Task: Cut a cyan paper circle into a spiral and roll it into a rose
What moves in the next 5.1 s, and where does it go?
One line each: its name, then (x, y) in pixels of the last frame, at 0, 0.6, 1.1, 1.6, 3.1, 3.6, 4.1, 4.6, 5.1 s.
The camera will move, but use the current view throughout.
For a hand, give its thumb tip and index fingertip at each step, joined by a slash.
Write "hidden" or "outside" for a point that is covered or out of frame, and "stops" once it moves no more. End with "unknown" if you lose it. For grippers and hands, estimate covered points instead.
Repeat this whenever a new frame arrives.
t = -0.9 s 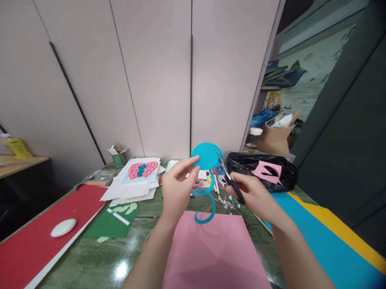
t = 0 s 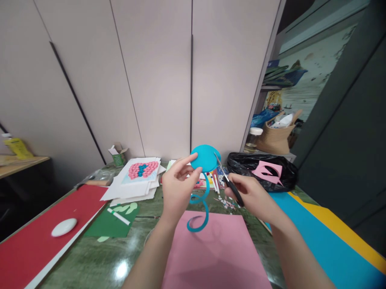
left hand: (202, 168)/(197, 156) (200, 169)/(198, 157) (198, 167)/(198, 157) (199, 167)/(193, 152) (200, 167)/(202, 161) (200, 167)/(197, 156) (203, 170)/(201, 157) (203, 170)/(206, 163) (202, 169)/(202, 158)

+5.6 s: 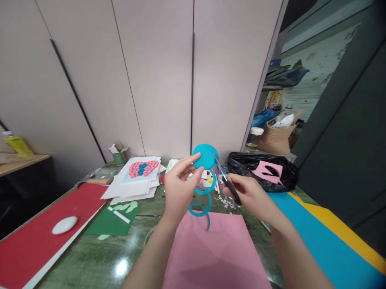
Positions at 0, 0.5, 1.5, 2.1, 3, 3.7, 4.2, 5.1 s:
left hand: (202, 168)/(200, 155) (206, 171)/(205, 158) (201, 167)/(201, 158) (201, 165)/(196, 154) (205, 168)/(206, 161) (204, 167)/(202, 156) (203, 167)/(198, 154) (208, 171)/(205, 156)

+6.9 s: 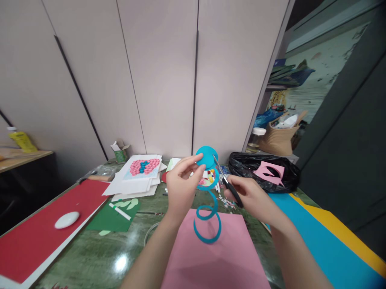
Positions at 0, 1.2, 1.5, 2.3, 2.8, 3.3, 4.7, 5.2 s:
left hand: (205, 166)/(203, 156) (207, 168)/(205, 156) (207, 168)/(203, 154) (203, 163)/(197, 149) (206, 166)/(203, 152) (204, 164)/(201, 151) (203, 163)/(197, 150) (207, 166)/(202, 151)

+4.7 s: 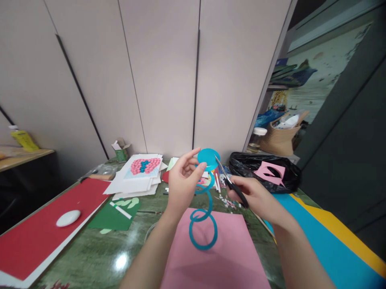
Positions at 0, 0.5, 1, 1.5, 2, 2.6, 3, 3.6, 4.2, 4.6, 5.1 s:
left hand: (205, 162)/(199, 150) (209, 166)/(203, 151) (208, 166)/(204, 150) (204, 165)/(201, 150) (203, 163)/(200, 150) (207, 166)/(205, 154) (206, 166)/(207, 155) (203, 164)/(207, 154) (204, 163)/(201, 152) (207, 165)/(202, 152) (210, 167)/(207, 154)

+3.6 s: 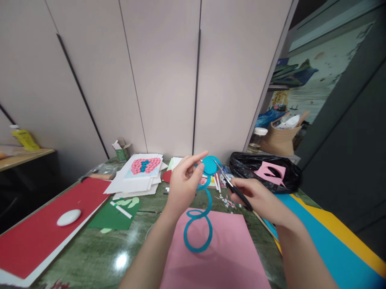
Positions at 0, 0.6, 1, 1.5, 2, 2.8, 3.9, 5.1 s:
black-handled scissors: (231, 185) (232, 183) (229, 181) (229, 181) (230, 182) (238, 188) (222, 183) (224, 184)
left hand: (204, 164)/(208, 153) (205, 163)/(202, 152) (208, 165)/(203, 152) (211, 167)/(207, 154) (207, 167)/(208, 154) (206, 171)/(214, 160) (206, 162)/(200, 150) (205, 163)/(201, 151)
right hand: (226, 194)/(240, 199) (227, 192)/(240, 198) (224, 191)/(234, 197) (224, 190)/(230, 195) (226, 191)/(234, 197) (236, 200)/(252, 202) (217, 191)/(226, 197) (219, 193)/(230, 199)

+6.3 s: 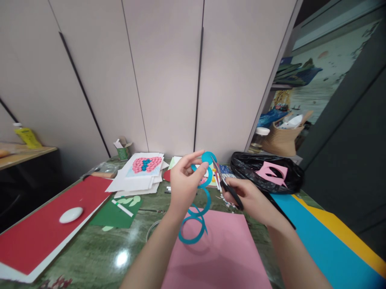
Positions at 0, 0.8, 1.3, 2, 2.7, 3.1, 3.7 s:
cyan paper circle with spiral strip: (209, 163) (209, 165) (206, 167) (202, 171) (195, 161) (209, 172) (212, 210)
black-handled scissors: (225, 184) (224, 183) (224, 185) (226, 190) (230, 196) (244, 219) (257, 210)
left hand: (208, 163)/(202, 152) (207, 164)/(204, 151) (202, 162)/(199, 149) (204, 162)/(201, 152) (193, 153)/(190, 149) (206, 171)/(206, 164) (211, 213)/(218, 196)
right hand: (220, 192)/(230, 198) (219, 190)/(229, 197) (221, 193)/(234, 200) (224, 197)/(240, 201) (231, 204)/(240, 207) (248, 220)/(249, 221) (222, 202)/(221, 204)

